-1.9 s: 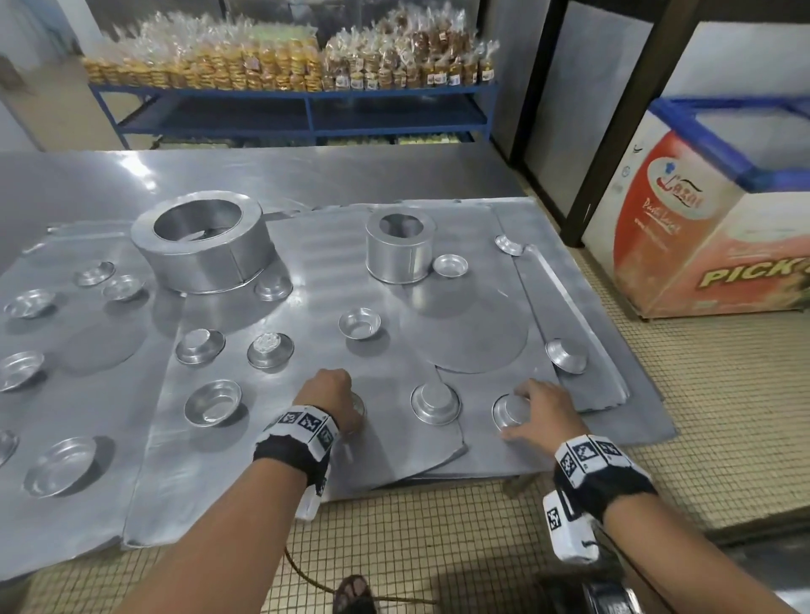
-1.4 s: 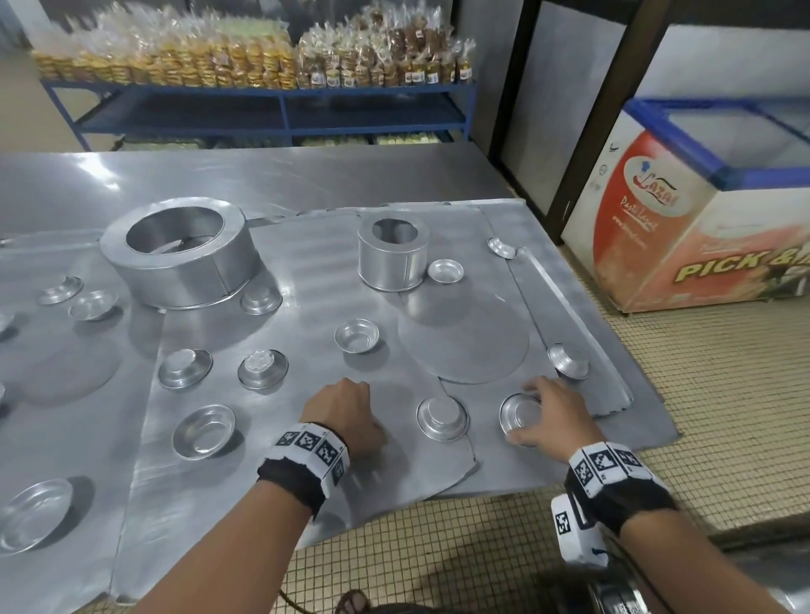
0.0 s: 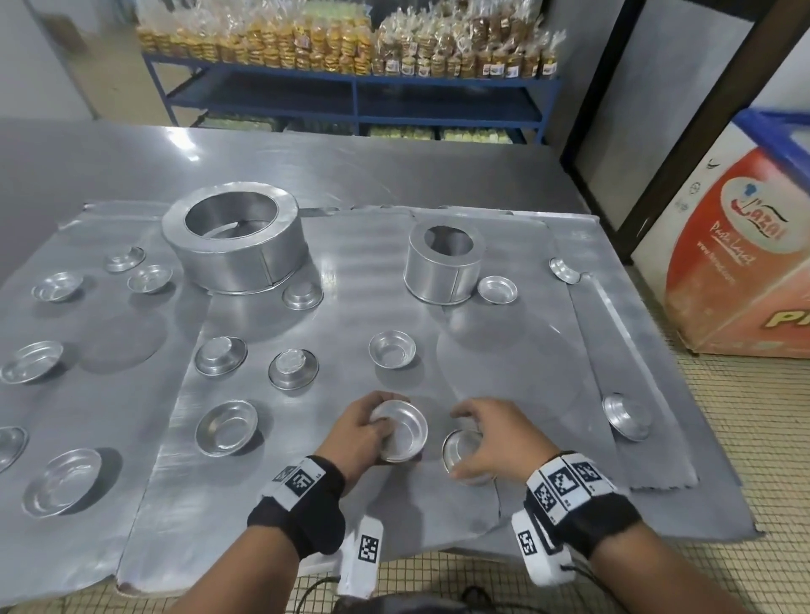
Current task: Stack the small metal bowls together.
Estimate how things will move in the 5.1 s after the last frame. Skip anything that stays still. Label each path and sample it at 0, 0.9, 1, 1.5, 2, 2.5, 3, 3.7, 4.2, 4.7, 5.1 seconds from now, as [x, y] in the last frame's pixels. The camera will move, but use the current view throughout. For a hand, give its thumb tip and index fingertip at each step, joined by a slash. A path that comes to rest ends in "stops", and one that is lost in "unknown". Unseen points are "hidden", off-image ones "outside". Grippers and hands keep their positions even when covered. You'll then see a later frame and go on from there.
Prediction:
small metal bowl: [399, 430] [433, 430] [443, 431] [485, 437] [509, 433] [510, 435] [476, 443] [388, 440] [321, 448] [305, 462] [306, 454]
small metal bowl: [462, 449] [504, 413] [504, 402] [490, 419] hidden hidden hidden hidden hidden hidden hidden
small metal bowl: [459, 454] [495, 416] [495, 404] hidden hidden hidden hidden hidden hidden hidden hidden
small metal bowl: [626, 417] [626, 417] [626, 417] [626, 417] [619, 412] [615, 387] [500, 423] hidden hidden hidden hidden
small metal bowl: [392, 349] [392, 349] [392, 349] [392, 349] [392, 349] [392, 349] [392, 349] [392, 349] [385, 352] [319, 418] [306, 437]
left hand: [390, 432]/[407, 409] [427, 421]/[439, 406] [440, 406]/[448, 406] [483, 424]/[494, 406] [491, 435]/[518, 413] [503, 432]/[518, 416] [487, 400]/[494, 409] [387, 442]/[391, 419] [317, 451]/[323, 422] [291, 407]/[307, 419] [296, 437]/[304, 419]
right hand: [449, 476]/[447, 410] [494, 441]/[497, 390] [492, 429]/[504, 381] [503, 456]/[497, 394] [630, 435]/[610, 377] [602, 414]/[610, 377] [509, 462]/[529, 450] [409, 377]/[419, 366] [408, 356]/[398, 350] [340, 399]/[328, 395] [328, 426]/[320, 418]

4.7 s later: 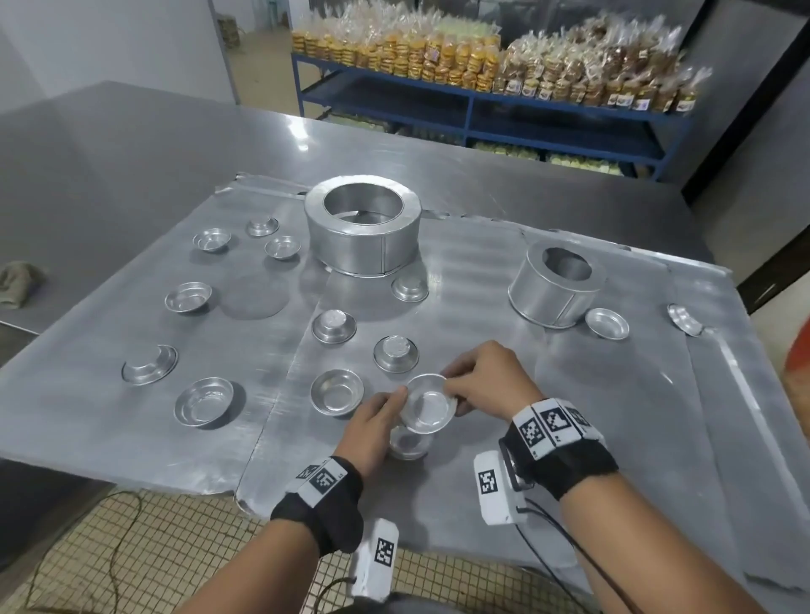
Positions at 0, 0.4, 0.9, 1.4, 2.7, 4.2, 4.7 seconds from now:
small metal bowl: [409, 442] [408, 435] [381, 432] [317, 464] [351, 435] [423, 434] [458, 431]
small metal bowl: [428, 404] [410, 419] hidden hidden hidden hidden hidden
small metal bowl: [337, 392] [337, 392] [337, 392] [335, 393] [350, 431] hidden hidden
small metal bowl: [396, 353] [396, 353] [396, 353] [396, 353] [390, 353] [431, 390] [458, 412]
left hand: [409, 387]/[412, 403] [404, 416]/[409, 402] [368, 432]/[379, 405] [303, 473]/[312, 436] [340, 450]/[347, 416] [416, 385]/[426, 398] [450, 421]/[465, 402]
right hand: [454, 391]/[442, 385] [436, 414]/[430, 404] [396, 392]/[410, 403] [354, 394]/[352, 391] [382, 364]/[391, 353] [428, 423]/[448, 375] [470, 451]/[484, 403]

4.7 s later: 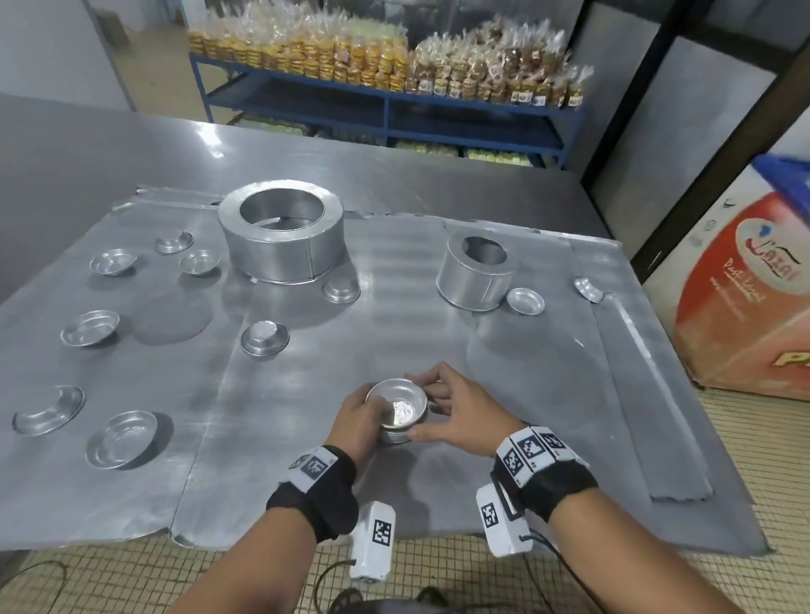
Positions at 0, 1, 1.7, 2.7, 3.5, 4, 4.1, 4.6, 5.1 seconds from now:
small metal bowl: [397, 420] [484, 343] [505, 329] [520, 329] [519, 329] [498, 341] [494, 348] [465, 357] [434, 377]
small metal bowl: [525, 301] [525, 301] [535, 294] [517, 328] hidden hidden hidden hidden hidden
small metal bowl: [589, 290] [589, 290] [589, 290] [582, 286] [582, 284] [543, 311] [522, 319] [462, 352] hidden
left hand: [389, 412]/[402, 392] [476, 348]/[485, 333] [502, 313]/[501, 314] [515, 326]/[520, 314] [515, 325]/[518, 313] [503, 325]/[496, 328] [493, 314]/[492, 327] [465, 350]/[466, 340] [432, 373]/[440, 367]
right hand: [408, 436]/[418, 390] [547, 307]/[548, 315] [555, 295]/[550, 289] [569, 292]/[580, 280] [573, 293]/[600, 278] [530, 319]/[552, 299] [517, 334]/[538, 312] [468, 374]/[482, 330] [451, 382]/[447, 371]

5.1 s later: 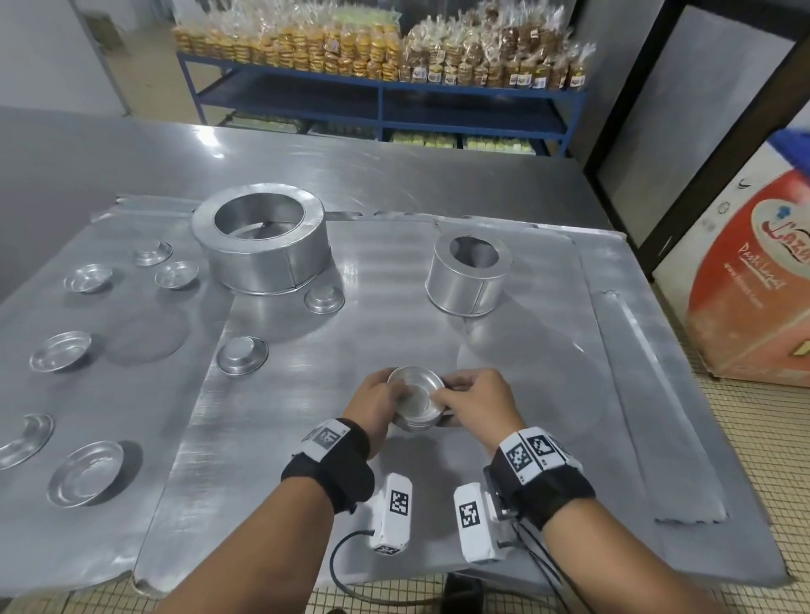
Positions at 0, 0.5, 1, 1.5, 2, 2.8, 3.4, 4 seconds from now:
small metal bowl: [415, 398] [396, 431] [391, 451] stops
small metal bowl: [85, 473] [85, 473] [85, 473] [85, 473] [96, 462] [114, 444] [98, 443] [146, 427]
small metal bowl: [242, 354] [242, 354] [242, 354] [242, 354] [242, 354] [236, 353] [228, 345] [123, 380]
left hand: [412, 395]/[423, 386] [375, 436]/[399, 415] [366, 457]/[392, 435] [357, 430]/[359, 411] [177, 434]/[173, 404] [113, 468]/[99, 430] [70, 458]/[79, 430] [91, 372]/[142, 393]
right hand: [435, 402]/[430, 390] [409, 433]/[404, 419] [406, 454]/[403, 441] [398, 428]/[412, 416] [271, 357]/[287, 337] [214, 378]/[241, 348] [202, 367]/[228, 319] [96, 412]/[127, 363]

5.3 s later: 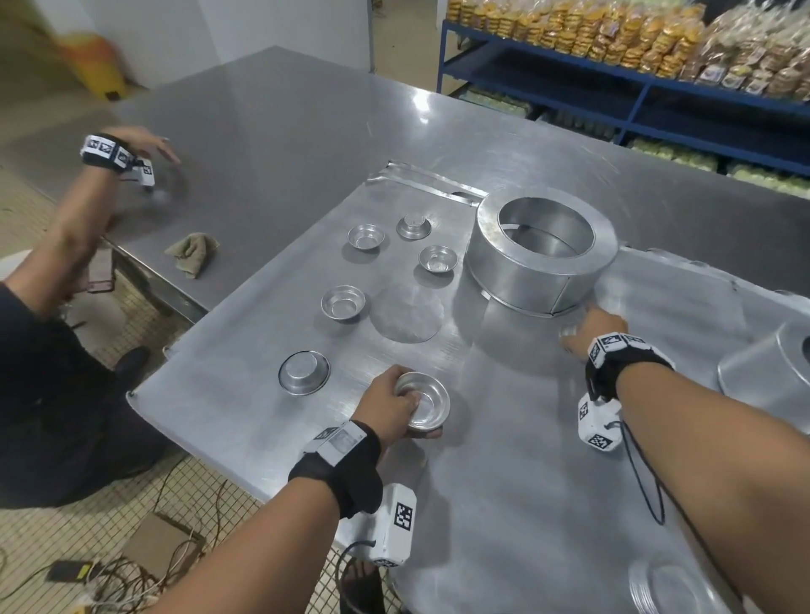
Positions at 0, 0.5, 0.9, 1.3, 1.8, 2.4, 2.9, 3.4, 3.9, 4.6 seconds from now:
small metal bowl: [421, 401] [427, 403] [430, 404] [438, 401] [484, 411] [628, 423] [800, 416] [791, 387] [778, 389] [732, 397]
small metal bowl: [571, 335] [573, 352] [570, 366] [519, 342] [490, 387] hidden hidden hidden hidden hidden
left hand: [417, 401]/[424, 386] [420, 402]/[430, 387] [424, 402]/[435, 389] [435, 399]/[443, 385] [489, 397]/[490, 387] [600, 423]/[608, 399] [743, 412]/[742, 395] [730, 394]/[735, 381] [719, 396]/[723, 381] [684, 379]/[690, 372]
right hand: [568, 333]/[584, 322] [570, 344]/[588, 339] [551, 371]/[589, 359] [501, 360]/[530, 329] [481, 425]/[507, 380] [660, 463]/[668, 413] outside outside outside outside

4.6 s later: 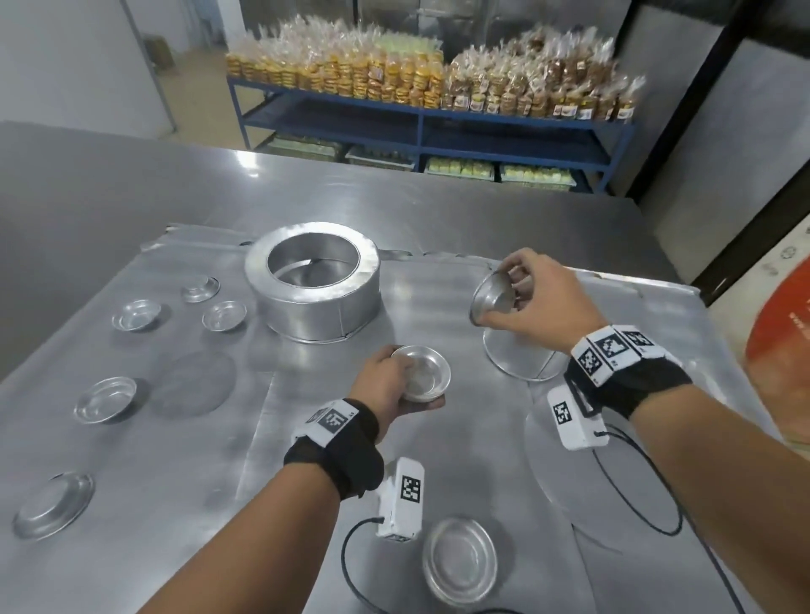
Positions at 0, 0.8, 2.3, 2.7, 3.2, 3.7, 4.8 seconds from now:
small metal bowl: [421, 375] [154, 437] outside outside outside outside [33, 419]
small metal bowl: [492, 299] [140, 431] hidden hidden hidden hidden hidden
small metal bowl: [53, 505] [53, 505] [13, 458] outside outside hidden hidden
small metal bowl: [105, 400] [105, 400] [105, 400] [105, 400] [105, 400] [123, 400] [48, 406]
left hand: [416, 366]/[420, 358] [139, 448]/[156, 416] outside outside outside outside [31, 409]/[47, 397]
right hand: [478, 321]/[499, 275] [130, 480]/[154, 408] outside outside outside [128, 388]/[142, 373] [65, 386]/[54, 381]

